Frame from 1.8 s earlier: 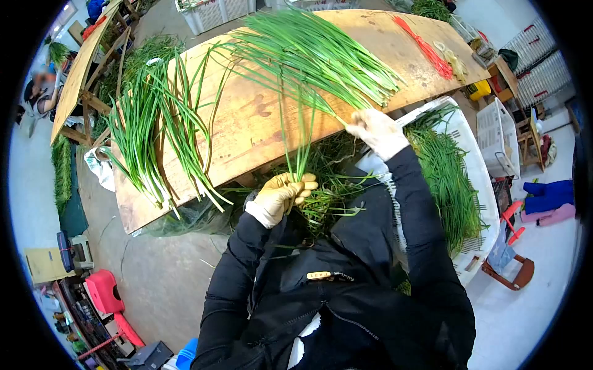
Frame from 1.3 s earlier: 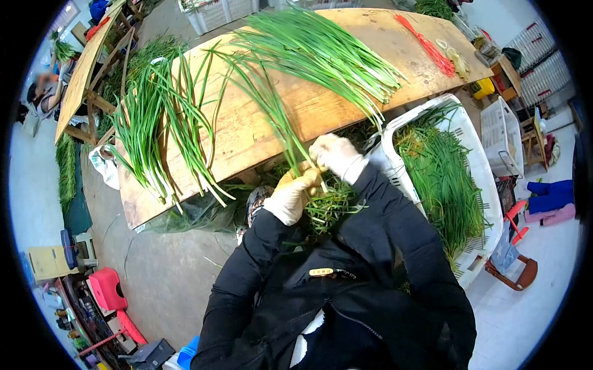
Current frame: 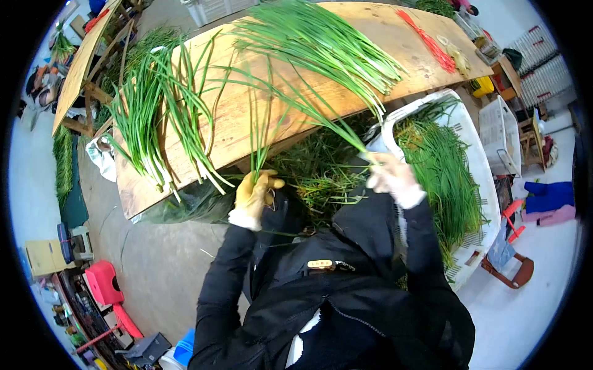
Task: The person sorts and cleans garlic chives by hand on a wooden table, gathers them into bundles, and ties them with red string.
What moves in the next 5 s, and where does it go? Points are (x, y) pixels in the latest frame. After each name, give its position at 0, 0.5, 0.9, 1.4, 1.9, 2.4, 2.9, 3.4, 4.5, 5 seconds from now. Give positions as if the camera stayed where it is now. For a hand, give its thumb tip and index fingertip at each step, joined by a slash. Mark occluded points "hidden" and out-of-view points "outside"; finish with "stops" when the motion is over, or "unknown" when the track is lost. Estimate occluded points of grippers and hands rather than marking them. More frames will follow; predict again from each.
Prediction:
small bunch of garlic chives: (259, 143) (189, 178) (249, 111) (281, 137) (281, 124) (180, 95) hidden hidden hidden hidden
small bunch of garlic chives: hidden hidden hidden hidden hidden hidden (327, 76) (303, 98) (269, 106) (244, 103)
left hand: (265, 176)/(269, 173) (199, 176)/(168, 131) (245, 126)/(261, 128) (300, 171)/(309, 164) (306, 160)/(316, 162) (198, 108)/(175, 99) (323, 140)/(323, 132) (314, 134)/(321, 134) (301, 147)/(304, 137) (269, 134)/(278, 126)
right hand: (374, 168)/(368, 159) (442, 190)/(434, 192) (517, 146)/(501, 124) (324, 208)/(314, 215) (314, 188)/(322, 186) (343, 218)/(345, 212) (365, 118)/(363, 124) (377, 164)/(371, 167) (341, 163)/(336, 165) (358, 124)/(357, 130)

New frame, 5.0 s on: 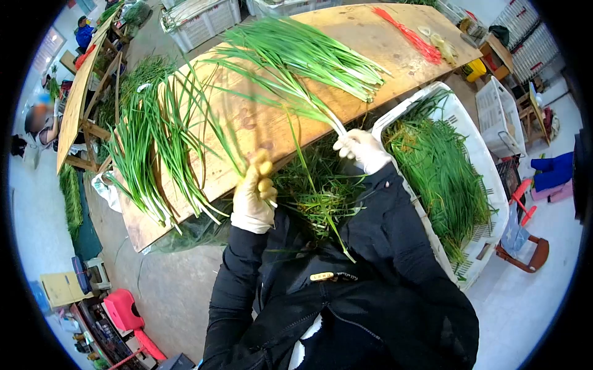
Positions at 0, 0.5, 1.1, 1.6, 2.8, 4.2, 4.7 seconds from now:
small bunch of garlic chives: (222, 139) (255, 140) (236, 123) (236, 119) (240, 125) (279, 137) (260, 135)
left hand: (250, 166)/(259, 155) (290, 173)/(296, 165) (258, 146)/(266, 137) (263, 141)/(267, 147) (271, 154)/(274, 151) (314, 185)/(322, 167) (303, 175)/(298, 170)
right hand: (341, 139)/(341, 145) (319, 133)/(326, 128) (299, 149)/(304, 141) (308, 170)/(310, 173) (309, 192)/(315, 193) (332, 208)/(313, 223) (341, 207)/(335, 211)

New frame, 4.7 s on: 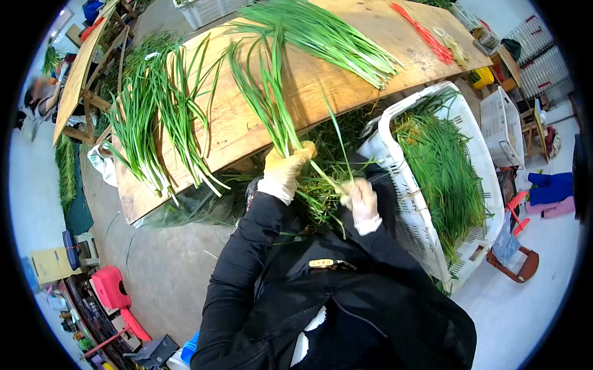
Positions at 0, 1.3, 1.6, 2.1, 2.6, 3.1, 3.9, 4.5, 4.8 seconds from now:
small bunch of garlic chives: (273, 106) (239, 114) (253, 100) (227, 103) (169, 91) (173, 89) (183, 84) hidden hidden
small bunch of garlic chives: hidden hidden hidden hidden hidden hidden hidden (337, 9) (282, 84)
large bunch of garlic chives: (329, 38) (329, 38) (329, 38) (329, 38) (329, 38) (329, 38) (329, 38) (316, 31) (326, 38)
left hand: (314, 150)/(309, 146) (279, 165)/(288, 153) (284, 149)/(279, 135) (231, 148)/(247, 140) (211, 145)/(172, 118) (209, 138)/(194, 113) (200, 136)/(188, 109) (256, 155)/(247, 135) (305, 151)/(314, 145)
right hand: (346, 189)/(340, 193) (322, 150)/(313, 159) (290, 186)/(302, 188) (317, 131)/(311, 136) (229, 26)/(227, 25) (214, 22)/(221, 21) (372, 143)/(365, 127) (388, 49)/(390, 46) (315, 171)/(318, 149)

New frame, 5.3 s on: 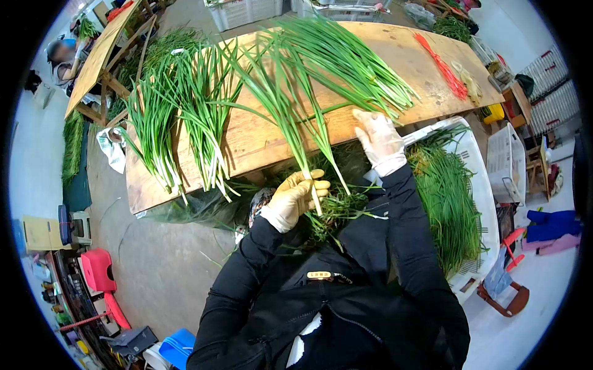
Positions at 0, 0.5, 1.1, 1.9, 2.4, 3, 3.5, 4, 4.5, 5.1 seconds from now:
small bunch of garlic chives: (285, 116) (289, 115) (299, 125) (313, 128) (302, 136) (303, 146) (323, 155) (314, 156) (296, 129) (303, 129)
left hand: (310, 181)/(320, 174) (302, 184)/(313, 178) (313, 191)/(314, 185) (305, 188)/(318, 187) (314, 186)/(316, 187) (314, 194)/(299, 188) (318, 200)/(308, 200) (290, 189)/(317, 194) (296, 182)/(307, 159) (326, 171)/(333, 160)
right hand: (352, 137)/(352, 112) (366, 90)/(354, 96) (345, 199)/(340, 186) (324, 179)/(314, 177) (311, 202)/(323, 200) (345, 234)/(342, 223) (311, 143)/(314, 143) (404, 216)/(399, 207) (316, 231)/(320, 214) (375, 155)/(388, 146)

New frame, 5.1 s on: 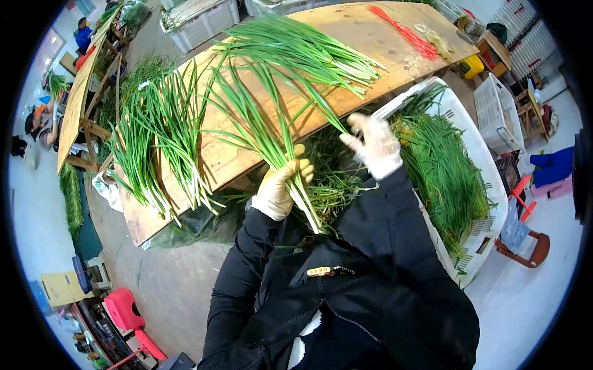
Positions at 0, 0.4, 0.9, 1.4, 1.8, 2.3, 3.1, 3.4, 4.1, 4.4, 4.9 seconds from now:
small bunch of garlic chives: (264, 129) (275, 111) (167, 91) (178, 128) hidden hidden hidden hidden hidden hidden hidden
small bunch of garlic chives: hidden hidden hidden hidden hidden hidden (271, 117) (277, 136) (194, 119) hidden hidden
large bunch of garlic chives: (310, 54) (310, 54) (310, 54) (310, 54) (310, 54) (310, 54) (310, 54) (310, 54) (310, 54) (304, 46) (316, 43)
large bunch of garlic chives: (180, 137) (180, 137) (180, 137) (174, 135) (177, 131) (168, 131) (176, 139) stops
left hand: (296, 165)/(303, 152) (301, 153)/(305, 148) (180, 125)/(185, 112) (189, 161)/(182, 150) (199, 164)/(196, 155) (184, 163)/(183, 153) (281, 166)/(284, 157) (295, 171)/(302, 170) (202, 155)/(196, 140) (174, 173)/(154, 163) (292, 165)/(299, 155)
right hand: (342, 137)/(356, 124) (343, 117)/(348, 120) (370, 63)/(373, 70) (316, 98)/(313, 106) (223, 140)/(224, 137) (323, 187)/(323, 186) (307, 169)/(314, 167) (312, 178)/(308, 185) (362, 88)/(373, 69) (346, 73)/(349, 66) (309, 161)/(302, 167)

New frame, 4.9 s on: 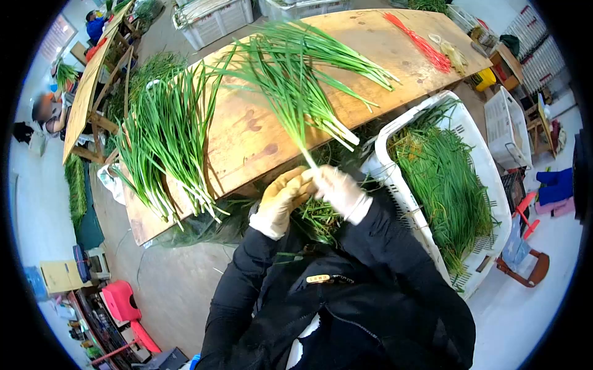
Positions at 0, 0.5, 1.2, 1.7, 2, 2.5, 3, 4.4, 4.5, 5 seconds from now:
small bunch of garlic chives: (287, 111) (256, 126) (252, 132) (266, 127) (262, 131) (258, 137) (255, 139) (246, 142) (248, 139) (252, 130)
single garlic chive stalk: hidden hidden hidden (330, 89) (330, 89) (330, 103) (331, 118) stops
single garlic chive stalk: hidden hidden hidden hidden hidden hidden hidden (297, 123) (289, 134) (296, 178)
left hand: (298, 181)/(306, 169) (272, 173)/(282, 159) (282, 182)/(290, 170) (293, 173)/(294, 173) (288, 179)/(291, 176) (279, 184)/(286, 176) (283, 185)/(280, 177) (273, 184)/(277, 173) (283, 181)/(284, 170) (288, 170)/(283, 166)
right hand: (316, 177)/(308, 181) (319, 112)/(314, 102) (308, 87)/(303, 85) (298, 113)/(297, 112) (292, 153)/(299, 140) (351, 116)/(356, 105) (286, 152)/(284, 144) (314, 175)/(312, 176) (306, 189)/(308, 192) (315, 214)/(316, 215)

